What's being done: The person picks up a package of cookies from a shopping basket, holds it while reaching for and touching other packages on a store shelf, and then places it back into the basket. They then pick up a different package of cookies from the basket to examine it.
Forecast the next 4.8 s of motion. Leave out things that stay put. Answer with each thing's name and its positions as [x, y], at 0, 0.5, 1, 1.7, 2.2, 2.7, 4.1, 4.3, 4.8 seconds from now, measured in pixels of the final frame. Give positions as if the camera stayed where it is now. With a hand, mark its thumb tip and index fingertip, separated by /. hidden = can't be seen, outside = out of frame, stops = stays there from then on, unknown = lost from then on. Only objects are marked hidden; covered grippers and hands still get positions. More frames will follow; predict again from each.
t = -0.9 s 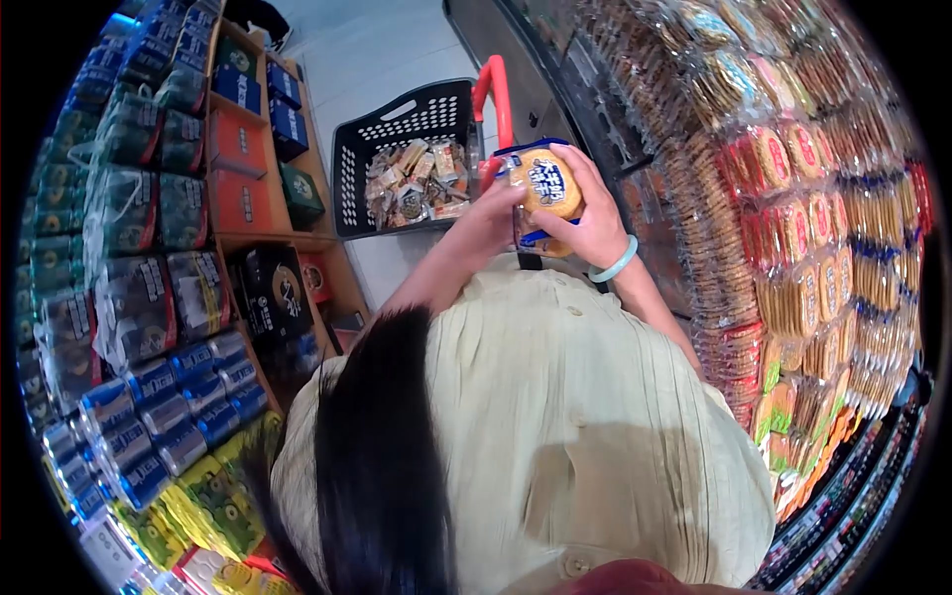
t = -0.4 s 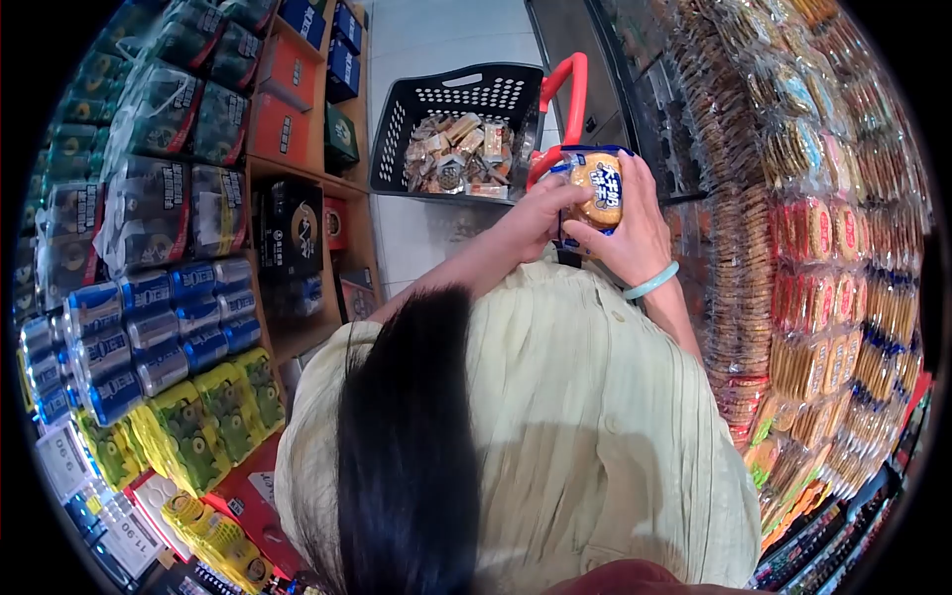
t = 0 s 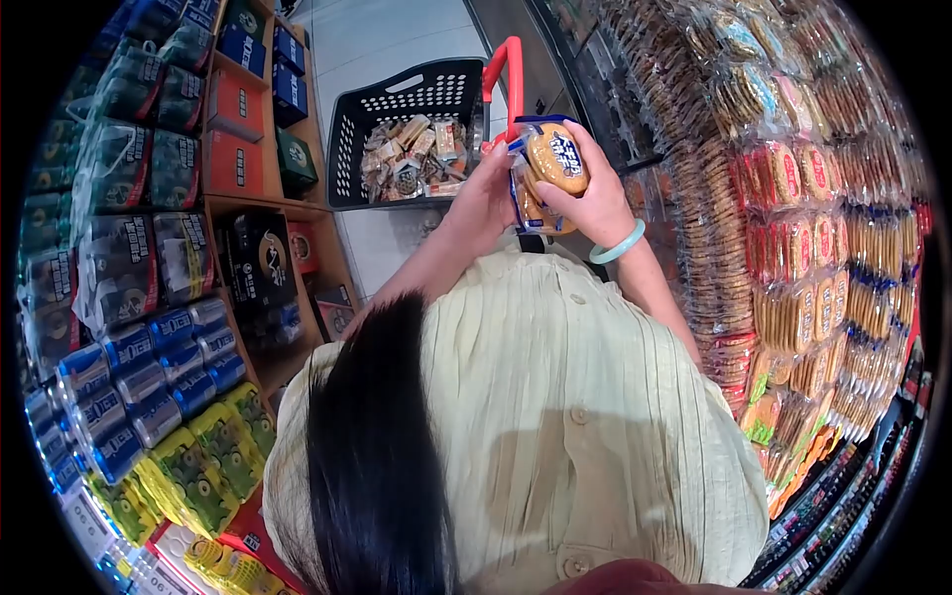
blue-edged round cookie pack: [556, 158] [574, 150] [612, 185] [907, 306] [893, 306] stops
blue-edged round cookie pack: [533, 193] [551, 177] [592, 196] [658, 232] [650, 235] [635, 231] [641, 235] [652, 228] [688, 235]
blue-edged round cookie pack: [547, 220] [560, 221] [600, 245] [659, 286] [653, 285] [638, 280] [641, 284] [652, 274] [651, 269]
left hand: [499, 144]/[539, 146] [538, 174]/[545, 160] [546, 183]/[561, 176] [646, 223]/[664, 225] [638, 232]/[650, 227] [620, 226]/[631, 223] [628, 232]/[639, 229] [632, 220]/[643, 215] [657, 226]/[658, 183]
right hand: [539, 188]/[571, 125] [576, 176]/[574, 130] [580, 235]/[628, 146] [891, 311]/[922, 293] [878, 310]/[909, 293] [885, 310]/[906, 296] [885, 320]/[903, 308] [892, 312]/[910, 304] [696, 294]/[752, 212]

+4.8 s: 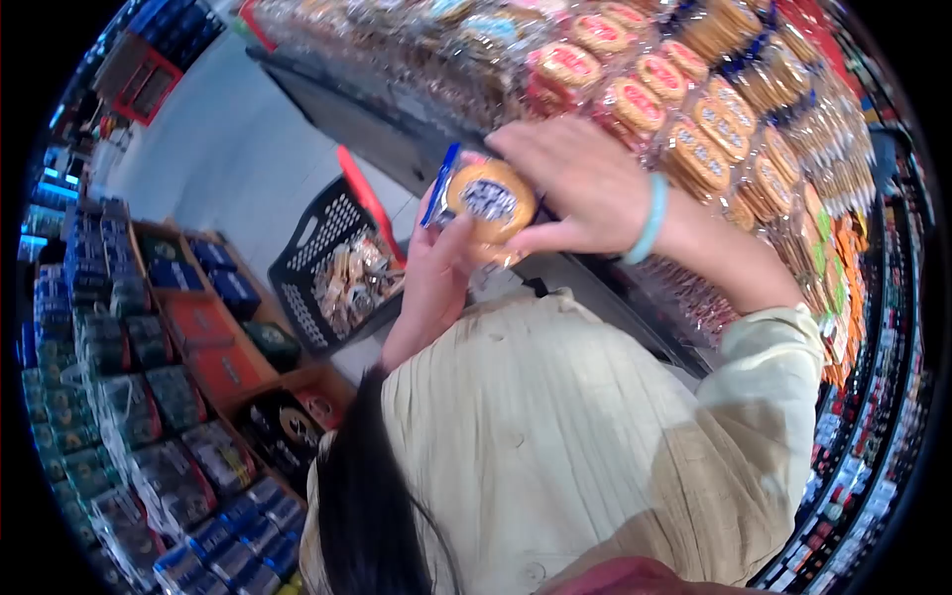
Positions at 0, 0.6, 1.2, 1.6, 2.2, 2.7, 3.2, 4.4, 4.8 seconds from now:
blue-edged round cookie pack: [488, 201] [613, 49] outside outside outside hidden hidden outside outside
blue-edged round cookie pack: [510, 246] [500, 243] [500, 247] [488, 249] [490, 253] [480, 225] [452, 223] [534, 243] [767, 64]
left hand: [465, 216]/[455, 182] [438, 218]/[459, 192] [461, 228]/[463, 201] [453, 234]/[452, 207] [455, 236]/[456, 213] [444, 230]/[431, 187] [424, 232]/[405, 191] [510, 215]/[479, 153] [489, 199]/[485, 162]
right hand: [522, 239]/[503, 136] [608, 94]/[605, 12] [736, 10]/outside [737, 12]/outside [731, 6]/outside [615, 74]/[587, 2] [476, 234]/[449, 147] [561, 293]/[507, 203] [754, 93]/[765, 27]

